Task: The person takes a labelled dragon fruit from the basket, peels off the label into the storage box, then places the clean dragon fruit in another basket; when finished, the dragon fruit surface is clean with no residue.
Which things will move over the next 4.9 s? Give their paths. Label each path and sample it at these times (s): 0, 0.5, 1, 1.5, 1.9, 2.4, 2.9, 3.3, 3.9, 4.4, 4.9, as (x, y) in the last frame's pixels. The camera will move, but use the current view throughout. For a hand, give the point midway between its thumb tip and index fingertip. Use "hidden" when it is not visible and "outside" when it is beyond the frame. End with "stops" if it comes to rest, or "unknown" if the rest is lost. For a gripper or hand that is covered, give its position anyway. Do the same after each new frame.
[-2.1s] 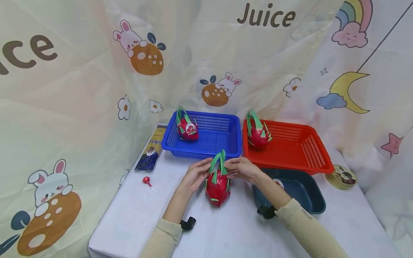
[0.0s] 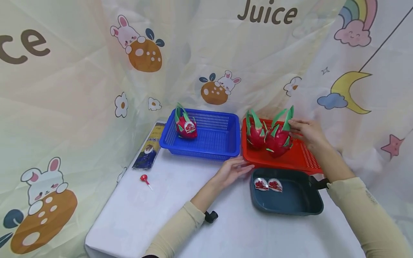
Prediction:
left hand: (246, 158) (246, 157) (244, 158) (244, 159) (238, 161) (212, 160) (189, 155) (181, 153) stops
right hand: (290, 120) (293, 123) (290, 123) (287, 125) (290, 118) (256, 112) (227, 113) (206, 115) (190, 111) (187, 113) (188, 116)

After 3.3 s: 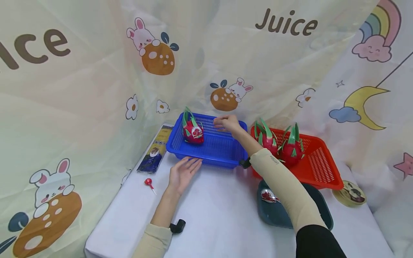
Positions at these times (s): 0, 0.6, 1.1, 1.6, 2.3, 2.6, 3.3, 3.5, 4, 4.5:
red dragon fruit: (193, 132) (193, 132) (192, 131) (192, 133) (199, 133) (203, 133) (220, 153) (222, 161) (222, 180) (224, 193)
red and white label sticker: (197, 133) (197, 133) (197, 133) (195, 134) (197, 133) (204, 131) (224, 154) (227, 162) (227, 182) (228, 197)
right hand: (216, 121) (199, 116) (195, 118) (197, 121) (204, 117) (211, 115) (233, 134) (236, 142) (233, 161) (234, 177)

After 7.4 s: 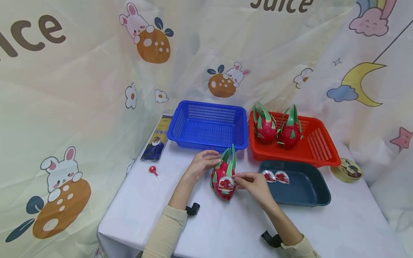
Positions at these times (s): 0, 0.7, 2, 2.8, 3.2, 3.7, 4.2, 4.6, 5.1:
red and white label sticker: (226, 185) (226, 185) (230, 181) (258, 173) (269, 174) (276, 172) (280, 185) (280, 191) (279, 194)
right hand: (236, 179) (233, 181) (236, 178) (266, 170) (276, 170) (284, 167) (287, 179) (286, 185) (287, 187)

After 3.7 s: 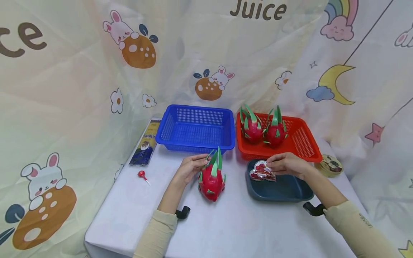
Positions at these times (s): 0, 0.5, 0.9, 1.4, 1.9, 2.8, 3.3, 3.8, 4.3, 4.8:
red dragon fruit: (211, 181) (212, 181) (212, 182) (212, 182) (212, 183) (212, 183) (213, 183) (212, 183) (214, 185) (234, 169)
red and white label sticker: (261, 170) (266, 182) (266, 188) (266, 191) stops
left hand: (209, 159) (209, 159) (210, 159) (210, 160) (210, 160) (210, 160) (211, 161) (211, 161) (211, 159) (217, 156)
right hand: (269, 165) (272, 177) (272, 182) (273, 184) (275, 185) (271, 171) (241, 160) (224, 158) (222, 159) (248, 143)

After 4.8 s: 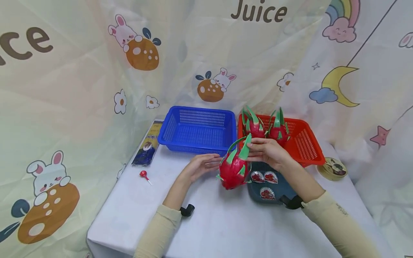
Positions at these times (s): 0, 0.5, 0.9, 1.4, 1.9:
red dragon fruit: (234, 170) (268, 144) (285, 137) (294, 140) (294, 146)
left hand: (218, 157) (234, 154) (240, 152) stops
right hand: (248, 144) (293, 120) (308, 116) (313, 119) (309, 130)

